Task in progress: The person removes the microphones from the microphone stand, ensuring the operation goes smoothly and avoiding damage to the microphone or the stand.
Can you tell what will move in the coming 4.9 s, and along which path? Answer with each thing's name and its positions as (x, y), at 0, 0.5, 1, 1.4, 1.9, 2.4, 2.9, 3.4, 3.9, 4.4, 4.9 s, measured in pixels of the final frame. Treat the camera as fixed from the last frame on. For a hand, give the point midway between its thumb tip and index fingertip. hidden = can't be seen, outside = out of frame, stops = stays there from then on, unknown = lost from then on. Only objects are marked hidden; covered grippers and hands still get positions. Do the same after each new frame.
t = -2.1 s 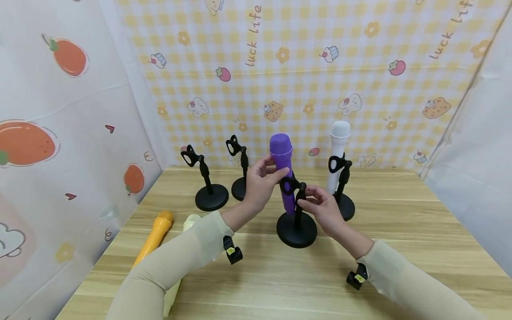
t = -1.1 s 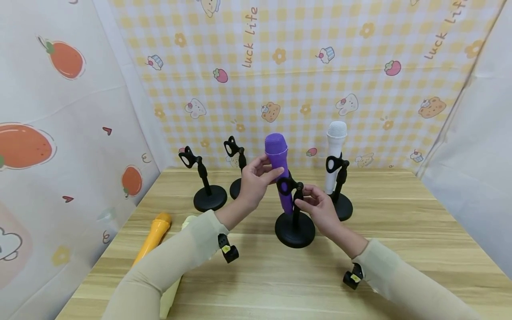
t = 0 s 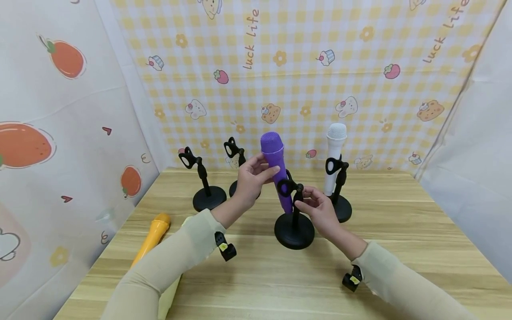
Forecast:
purple microphone: (279, 172) (278, 171) (277, 170) (276, 169) (273, 168) (256, 166) (256, 170) (256, 176) (255, 182) (254, 190) (253, 197)
left hand: (274, 160) (273, 159) (271, 156) (269, 157) (263, 153) (245, 149) (246, 151) (247, 154) (246, 157) (247, 164) (246, 171)

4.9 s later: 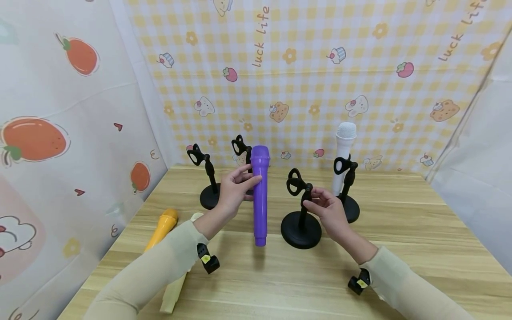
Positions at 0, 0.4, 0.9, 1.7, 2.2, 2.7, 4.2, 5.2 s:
purple microphone: (260, 196) (257, 200) (252, 210) (243, 224) (236, 231) (235, 242) (230, 258) (226, 261)
black microphone stand: (302, 217) (303, 217) (302, 215) (301, 201) (298, 191) (295, 181) (289, 170) (287, 172)
left hand: (254, 170) (251, 174) (247, 181) (240, 195) (234, 203) (234, 214) (229, 231) (225, 234)
right hand: (303, 198) (304, 198) (304, 197) (304, 181) (299, 172) (296, 161) (289, 150) (286, 153)

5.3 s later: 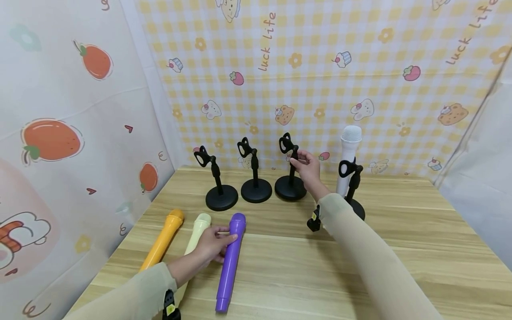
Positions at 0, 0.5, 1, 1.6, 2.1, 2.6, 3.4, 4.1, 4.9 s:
left hand: (230, 235) (230, 234) (229, 234) (228, 234) (228, 234) (226, 233) (227, 218) (248, 196) (284, 187)
right hand: (291, 155) (289, 157) (287, 158) (287, 158) (288, 159) (292, 158) (298, 167) (304, 179) (321, 192)

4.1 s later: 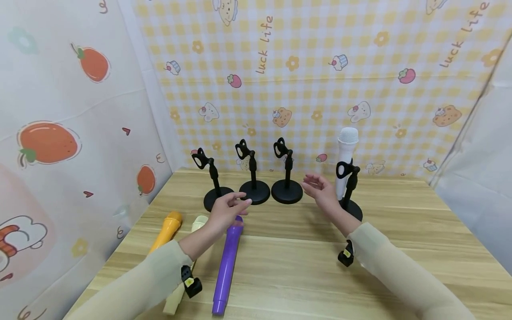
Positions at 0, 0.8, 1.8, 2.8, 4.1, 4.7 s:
left hand: (246, 198) (282, 189) (310, 174) (336, 154) (344, 150) (344, 150)
right hand: (302, 180) (319, 193) (350, 193) (355, 183) (350, 181) (350, 181)

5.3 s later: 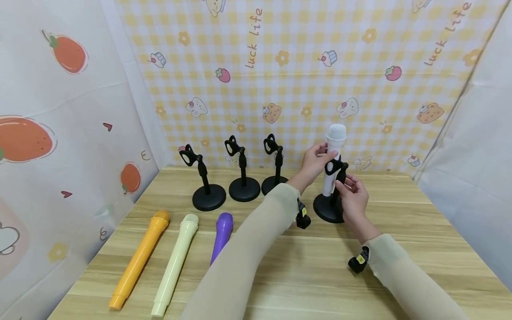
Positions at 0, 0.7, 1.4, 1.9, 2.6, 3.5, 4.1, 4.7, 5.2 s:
white microphone: (332, 161) (329, 162) (322, 168) (318, 175) (315, 184) (314, 190) stops
black microphone stand: (335, 195) (334, 198) (328, 205) (325, 213) (323, 220) (322, 225) stops
left hand: (333, 147) (329, 149) (323, 155) (319, 162) (317, 173) (315, 179) stops
right hand: (339, 177) (337, 179) (332, 184) (329, 191) (327, 202) (326, 208) stops

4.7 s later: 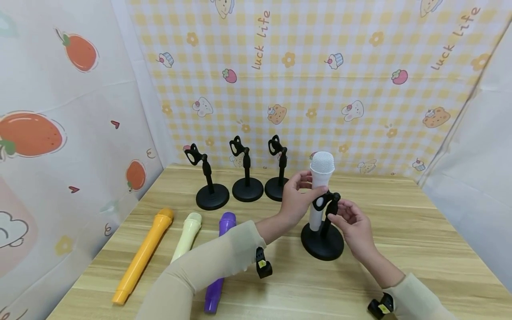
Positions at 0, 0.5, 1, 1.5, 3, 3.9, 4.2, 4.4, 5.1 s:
white microphone: (319, 192) (319, 192) (319, 192) (318, 191) (314, 186) (302, 190) (301, 193) (300, 196) (294, 205)
left hand: (320, 179) (321, 178) (320, 178) (320, 178) (310, 173) (298, 171) (297, 172) (296, 173) (289, 179)

